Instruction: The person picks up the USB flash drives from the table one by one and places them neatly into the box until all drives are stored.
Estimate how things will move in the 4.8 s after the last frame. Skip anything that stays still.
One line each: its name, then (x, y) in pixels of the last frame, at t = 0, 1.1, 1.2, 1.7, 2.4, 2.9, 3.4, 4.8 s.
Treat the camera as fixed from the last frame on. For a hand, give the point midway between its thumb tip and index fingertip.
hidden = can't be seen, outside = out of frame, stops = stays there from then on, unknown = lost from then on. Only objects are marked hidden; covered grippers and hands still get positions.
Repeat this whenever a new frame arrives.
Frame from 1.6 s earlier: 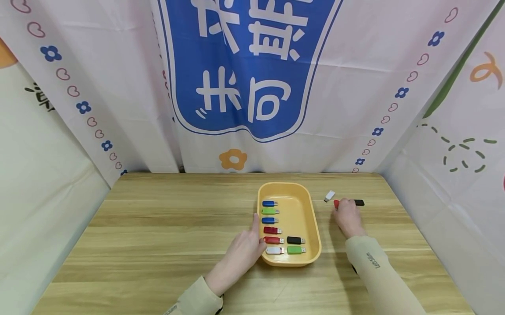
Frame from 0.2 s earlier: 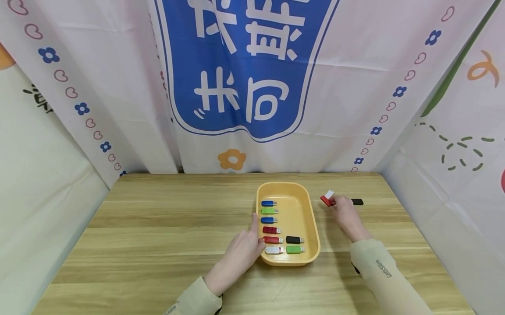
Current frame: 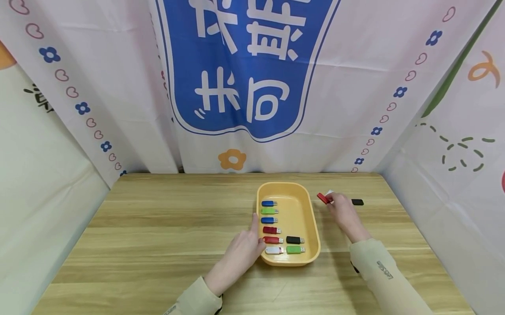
red USB flash drive: (324, 199) (309, 200) (307, 200) (299, 208) (293, 219) (293, 223) (293, 227) (292, 230)
right hand: (319, 201) (306, 202) (304, 203) (297, 209) (290, 219) (289, 223) (288, 226) (288, 228)

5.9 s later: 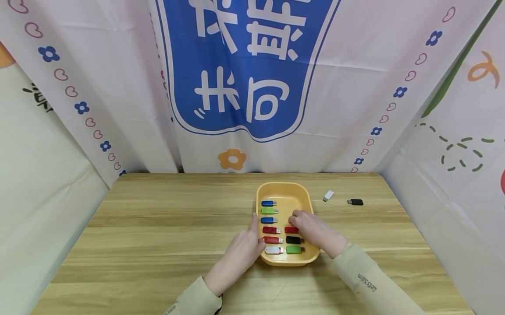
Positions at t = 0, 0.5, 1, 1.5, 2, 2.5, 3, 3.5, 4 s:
right hand: (288, 226) (286, 224) (286, 212) (295, 200) (308, 196) (318, 198) stops

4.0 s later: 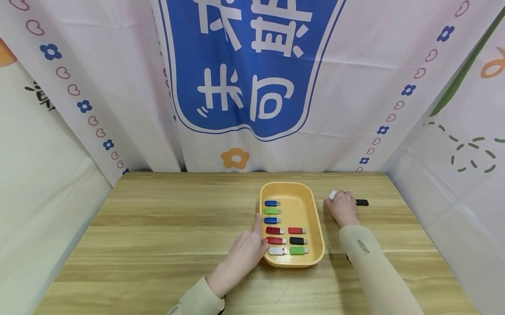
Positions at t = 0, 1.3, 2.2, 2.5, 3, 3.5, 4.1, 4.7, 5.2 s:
white USB flash drive: (332, 195) (326, 195) (321, 189) (315, 189) (304, 195) (299, 200) (297, 203) (294, 212) (294, 215)
right hand: (326, 199) (325, 197) (319, 191) (313, 191) (302, 196) (298, 201) (296, 204) (292, 211) (291, 213)

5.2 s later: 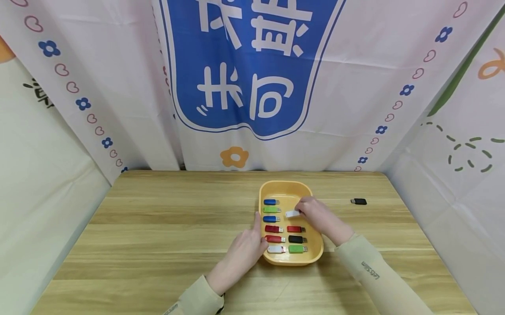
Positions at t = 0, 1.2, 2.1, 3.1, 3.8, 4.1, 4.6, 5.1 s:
right hand: (290, 212) (290, 216) (291, 217) (291, 217) (289, 208) (293, 201) (308, 194) (333, 193)

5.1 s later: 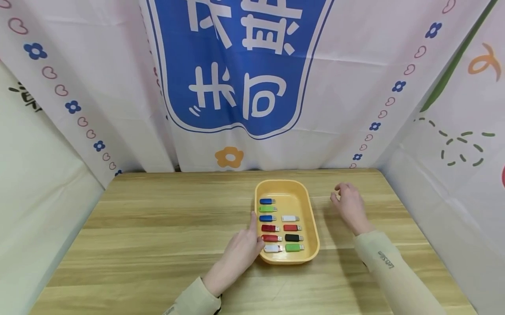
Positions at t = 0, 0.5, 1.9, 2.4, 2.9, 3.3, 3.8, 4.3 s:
black USB flash drive: (355, 198) (355, 198) (346, 198) (345, 200) (335, 193) (325, 189) (314, 185) (310, 185)
right hand: (328, 191) (347, 195) (340, 198) (342, 202) (329, 195) (319, 190) (310, 186) (304, 186)

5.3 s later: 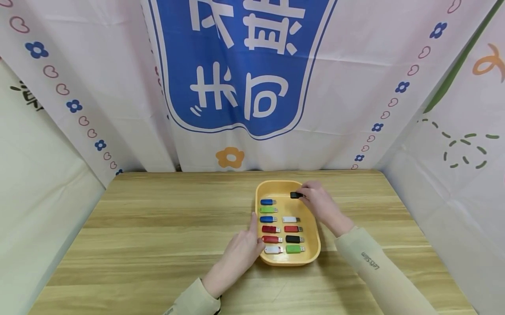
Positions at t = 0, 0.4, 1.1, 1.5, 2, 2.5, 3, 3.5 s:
black USB flash drive: (297, 195) (292, 200) (288, 207) stops
right hand: (291, 195) (286, 201) (282, 208) (282, 208) (282, 209) (282, 210) (280, 204) unknown

